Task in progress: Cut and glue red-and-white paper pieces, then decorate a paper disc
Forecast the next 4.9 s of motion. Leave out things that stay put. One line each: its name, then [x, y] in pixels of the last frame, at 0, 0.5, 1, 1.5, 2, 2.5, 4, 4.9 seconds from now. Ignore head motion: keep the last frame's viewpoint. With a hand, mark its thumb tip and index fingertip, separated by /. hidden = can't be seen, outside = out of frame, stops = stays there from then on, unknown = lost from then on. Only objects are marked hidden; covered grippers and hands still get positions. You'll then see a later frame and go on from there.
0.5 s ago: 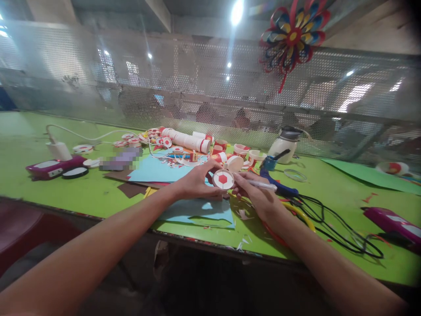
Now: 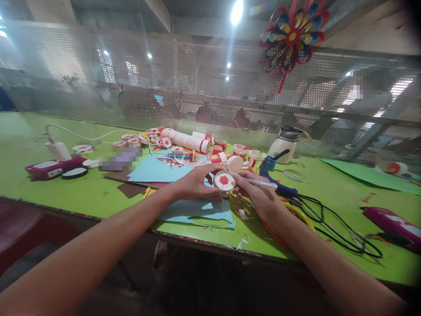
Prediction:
white pen: [261, 183] [260, 183] [260, 183] [260, 174] [258, 179] stops
right hand: [233, 177]/[232, 179] [229, 182]/[233, 180] [230, 179]/[235, 179] [245, 169]/[235, 176] [234, 178]/[233, 181] stops

